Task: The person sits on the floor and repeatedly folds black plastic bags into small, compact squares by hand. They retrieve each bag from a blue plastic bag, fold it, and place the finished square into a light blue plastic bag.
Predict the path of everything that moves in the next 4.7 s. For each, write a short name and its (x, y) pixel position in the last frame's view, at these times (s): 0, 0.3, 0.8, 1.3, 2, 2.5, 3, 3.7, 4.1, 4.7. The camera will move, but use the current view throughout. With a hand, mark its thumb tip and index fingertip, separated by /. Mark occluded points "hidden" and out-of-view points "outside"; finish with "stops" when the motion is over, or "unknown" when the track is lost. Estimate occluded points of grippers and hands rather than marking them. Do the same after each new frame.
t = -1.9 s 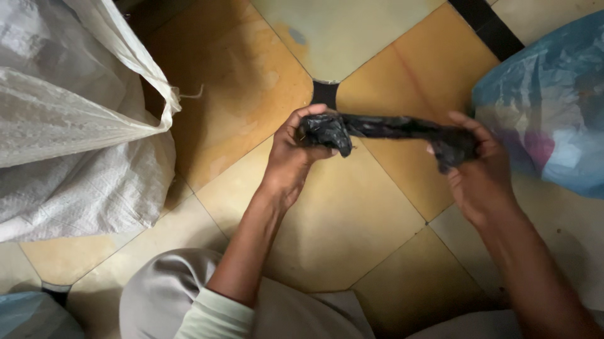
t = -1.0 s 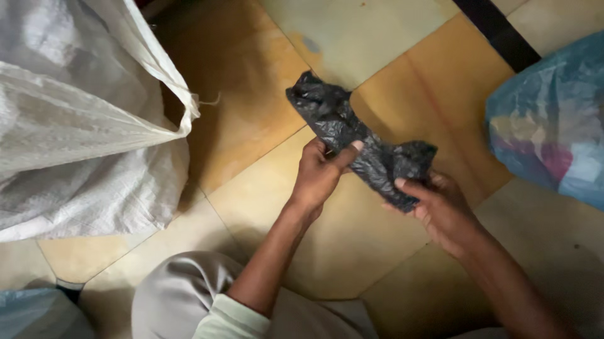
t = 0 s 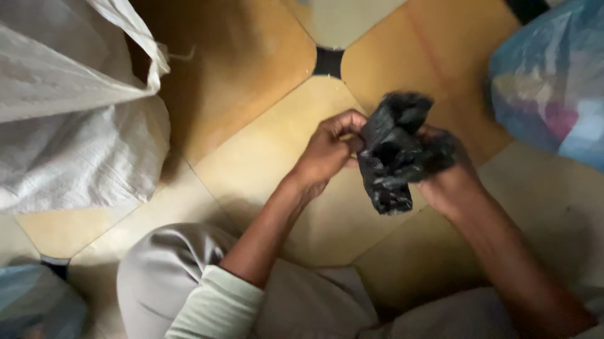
black plastic bag: (396, 153) (375, 177) (380, 135) (376, 123) (380, 125) (379, 126) (384, 133) (388, 151) (394, 156) (385, 135)
left hand: (362, 144)/(371, 134) (353, 133)/(366, 135) (374, 133)/(372, 127) (365, 121)/(356, 112) (365, 117)/(376, 124) (360, 112)/(378, 118) (372, 133)/(371, 130) (378, 146)/(379, 141) (373, 156)/(385, 137) (383, 145)/(377, 122)
right hand: (418, 130)/(399, 131) (393, 153)/(384, 151) (403, 137)/(392, 134) (408, 137)/(406, 128) (399, 147)/(400, 140) (393, 151)/(394, 146) (411, 133)/(394, 134) (397, 159)/(390, 139) (407, 164)/(399, 140) (389, 153)/(389, 139)

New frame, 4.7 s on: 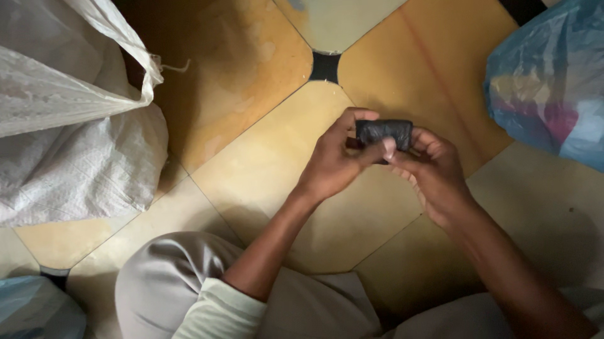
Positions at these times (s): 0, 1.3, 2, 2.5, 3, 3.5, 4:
black plastic bag: (384, 135) (384, 135) (388, 147) (389, 136) (386, 148) (409, 119) outside
left hand: (382, 145)/(376, 122) (371, 149)/(381, 116) (366, 152)/(380, 129) (381, 147)/(377, 125) (375, 142)/(377, 130) (350, 130)/(349, 123) outside
right hand: (388, 153)/(389, 139) (385, 154)/(400, 110) (391, 153)/(391, 135) (396, 143)/(394, 129) (393, 149)/(389, 137) (437, 123)/(426, 115) outside

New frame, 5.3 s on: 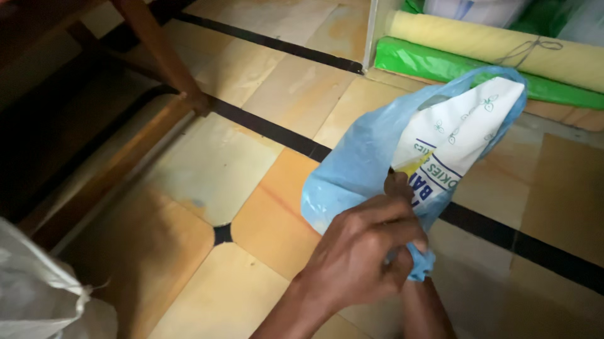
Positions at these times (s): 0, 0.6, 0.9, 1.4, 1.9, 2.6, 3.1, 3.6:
black plastic bag: hidden hidden hidden hidden hidden hidden outside (255, 268)
light blue plastic bag with packets: (406, 160) (381, 164) stops
left hand: (396, 253)/(417, 250) (242, 273)/(225, 227) outside outside outside outside outside (253, 286)/(248, 258)
right hand: (410, 192)/(404, 179) (389, 230)/(382, 211) (106, 328)/(75, 318) outside outside outside (54, 332)/(36, 309) (261, 284)/(264, 247)

